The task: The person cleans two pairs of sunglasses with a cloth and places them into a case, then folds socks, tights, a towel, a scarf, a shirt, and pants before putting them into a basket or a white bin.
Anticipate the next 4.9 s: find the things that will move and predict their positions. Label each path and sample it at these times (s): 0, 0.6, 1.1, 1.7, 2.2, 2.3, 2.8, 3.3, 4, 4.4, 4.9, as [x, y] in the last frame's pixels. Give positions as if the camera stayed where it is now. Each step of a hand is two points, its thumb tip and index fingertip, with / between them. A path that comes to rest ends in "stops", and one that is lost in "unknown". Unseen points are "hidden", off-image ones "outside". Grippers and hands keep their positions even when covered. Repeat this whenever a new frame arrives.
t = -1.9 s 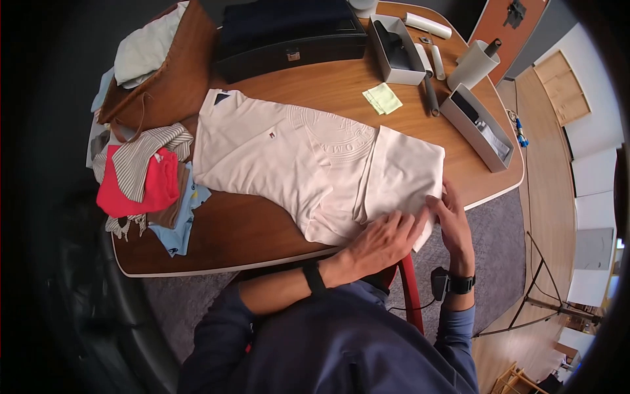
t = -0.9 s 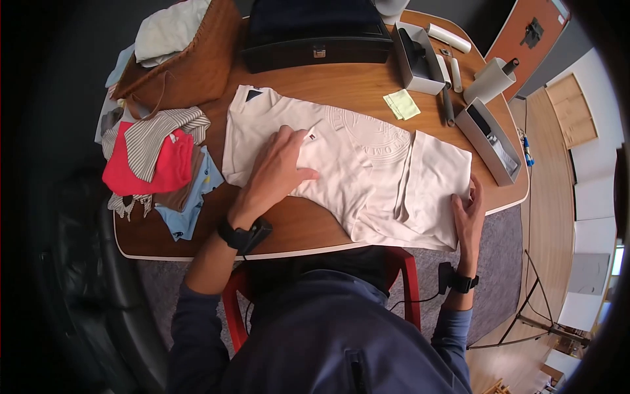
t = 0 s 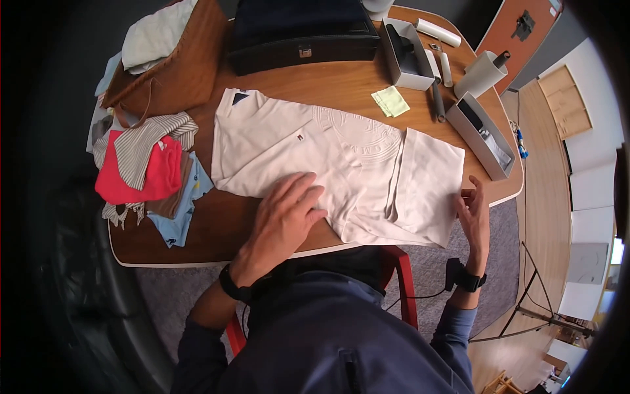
cream T-shirt: [340, 172] [340, 172] [320, 165] [304, 160] [298, 154] [299, 154] [306, 155] [322, 159] [297, 155] [300, 124] [302, 87]
left hand: [317, 207]/[313, 189] [295, 189]/[293, 175] [313, 214]/[311, 195] [304, 221]/[304, 187] [314, 202]/[320, 183] [318, 204]/[320, 180] [306, 193]/[312, 165] [287, 171]/[289, 156] [282, 140]/[298, 114] [272, 166]/[273, 134] [260, 132]/[260, 102]
right hand: [458, 197]/[468, 179] [455, 189]/[459, 171] [392, 160]/[401, 117] [316, 154]/[319, 117] [349, 179]/[346, 142] [383, 171]/[395, 142] [370, 176]/[361, 165] [347, 145]/[360, 128] [283, 242]/[261, 211] [331, 174]/[329, 145] [340, 126]/[333, 108]

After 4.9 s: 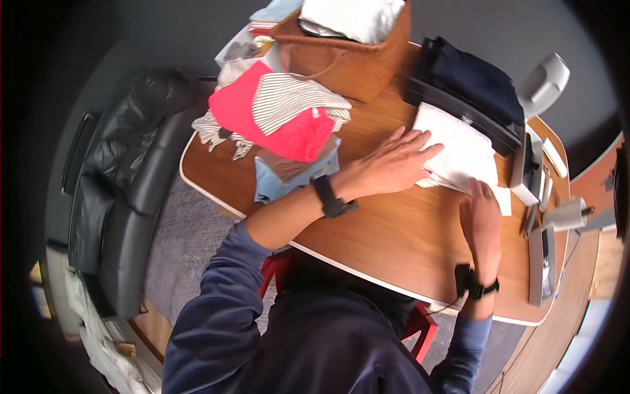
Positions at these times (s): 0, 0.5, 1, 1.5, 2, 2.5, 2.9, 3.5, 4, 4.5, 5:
cream T-shirt: [456, 151] [417, 178] stops
navy folded pants: [472, 81] [472, 81] [484, 85] [505, 108] [401, 234] [462, 159] [452, 157] stops
black folded garment: hidden hidden hidden hidden [477, 85] [477, 85] [490, 89] [489, 81] [476, 140] [545, 97] [445, 205]
left hand: [416, 168]/[431, 145] [287, 125]/[282, 123] [481, 87]/[485, 80] [498, 55]/[498, 60] [399, 212]/[398, 197] [466, 125]/[463, 106] [473, 100]/[491, 91] [508, 70]/[513, 63] [449, 141]/[474, 133] unknown
right hand: [469, 202]/[472, 184] [461, 262]/[456, 256] [458, 262]/[455, 255] [477, 259]/[489, 224] [460, 272]/[460, 244] [493, 204]/[509, 182] [491, 207]/[508, 188] [524, 119]/[534, 93] [504, 183]/[504, 155] unknown

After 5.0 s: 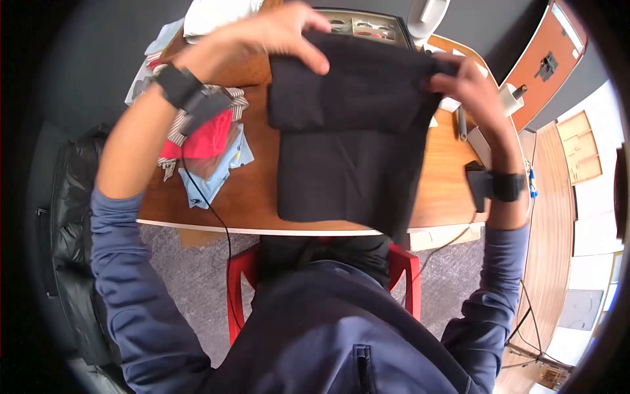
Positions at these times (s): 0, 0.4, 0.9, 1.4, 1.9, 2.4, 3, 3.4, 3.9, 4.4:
cream T-shirt: [323, 126] [323, 126] [323, 126] [323, 126] [323, 126] [321, 141] hidden hidden hidden [198, 47]
navy folded pants: [348, 94] [348, 94] [348, 94] [348, 94] [348, 94] [375, 135] [285, 28] [229, 41] [221, 34] [213, 26]
black folded garment: [349, 133] [344, 164] [345, 175] [352, 130] [348, 86] [351, 101] outside [209, 28] [219, 37] [208, 11]
left hand: [318, 65]/[321, 43] [312, 191]/[321, 167] [305, 170]/[295, 139] [309, 98]/[294, 78] [306, 72]/[293, 78] [325, 94]/[321, 94] outside [187, 30]/[186, 34] [205, 32]/[203, 37] [183, 12]/[190, 14]
right hand: [429, 79]/[425, 65] [402, 199]/[387, 168] [389, 182]/[402, 139] [403, 135]/[404, 119] [395, 83]/[402, 72] [391, 95]/[387, 101] outside outside/[223, 6] [235, 32]/[239, 25] outside

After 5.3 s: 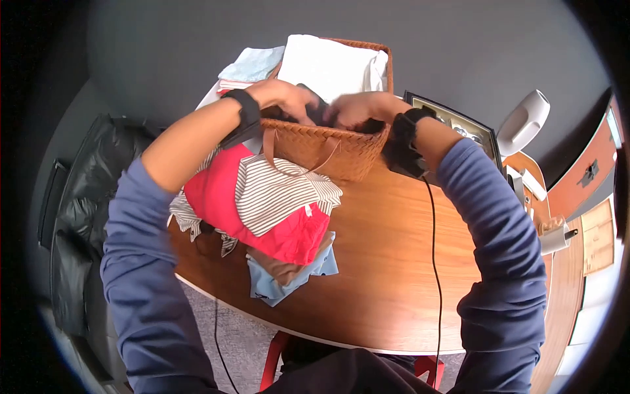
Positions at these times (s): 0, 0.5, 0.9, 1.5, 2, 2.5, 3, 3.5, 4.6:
black folded garment: [320, 110] [330, 119] stops
red shorts: [254, 217] [254, 217] [254, 217] [254, 217] [247, 206] [257, 227] [252, 253] [202, 241] [203, 245]
striped shirt with brown belts: [278, 192] [278, 192] [280, 184] [350, 215] [320, 209] [324, 202] [352, 228] [366, 243] [436, 248]
brown folded garment: [282, 270] [282, 270] [282, 270] [282, 270] [282, 270] [320, 261] [291, 276] hidden [239, 297]
light blue printed garment: [287, 287] [287, 287] [287, 287] [287, 287] [287, 287] [325, 289] [302, 301] [247, 262] [352, 368]
left hand: [298, 127]/[315, 101] [263, 131]/[240, 132] [265, 180]/[266, 170] [384, 260]/[392, 224] [253, 216]/[253, 198] [298, 281]/[302, 250] [275, 294]/[267, 268] [233, 262]/[212, 240] [407, 229]/[405, 220]
right hand: [338, 129]/[331, 118] [413, 191]/[398, 186] [435, 311]/[428, 302] [421, 284]/[421, 258] [415, 303]/[409, 289] [363, 222]/[362, 199] [476, 235]/[474, 233] [423, 246]/[420, 233] [484, 232]/[477, 223]

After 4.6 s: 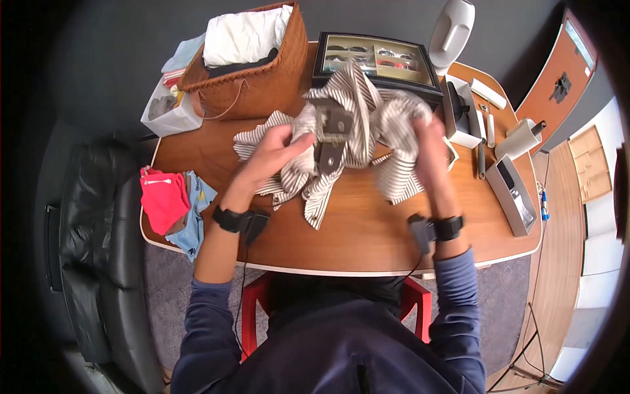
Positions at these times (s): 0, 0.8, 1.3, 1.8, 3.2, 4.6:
striped shirt with brown belts: [340, 138] [344, 171] [334, 168] [323, 142] [341, 173] [331, 168]
left hand: [310, 130]/[312, 126] [306, 138]/[305, 124] [270, 121]/[273, 113] [296, 59]/[315, 54] [267, 167]/[269, 146] [226, 92]/[235, 79]
right hand: [407, 122]/[397, 116] [447, 161]/[438, 139] [404, 156]/[400, 142] [361, 157]/[361, 142] [438, 139]/[430, 125] [464, 148]/[461, 130]

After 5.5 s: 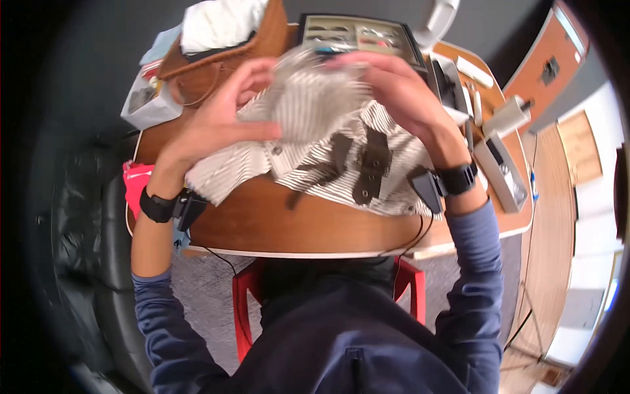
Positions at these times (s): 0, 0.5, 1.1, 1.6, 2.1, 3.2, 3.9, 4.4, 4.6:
striped shirt with brown belts: [325, 143] [390, 163] [393, 153] [400, 126] [372, 118] hidden [510, 130] [479, 96] [434, 68]
left hand: [277, 126]/[283, 74] [408, 123]/[432, 110] [383, 104]/[383, 98] [366, 35]/[388, 38] [356, 17]/[389, 13] unknown
right hand: [362, 78]/[333, 59] [459, 185]/[458, 177] [428, 173]/[438, 130] [478, 128]/[465, 118] [425, 132]/[434, 101] unknown

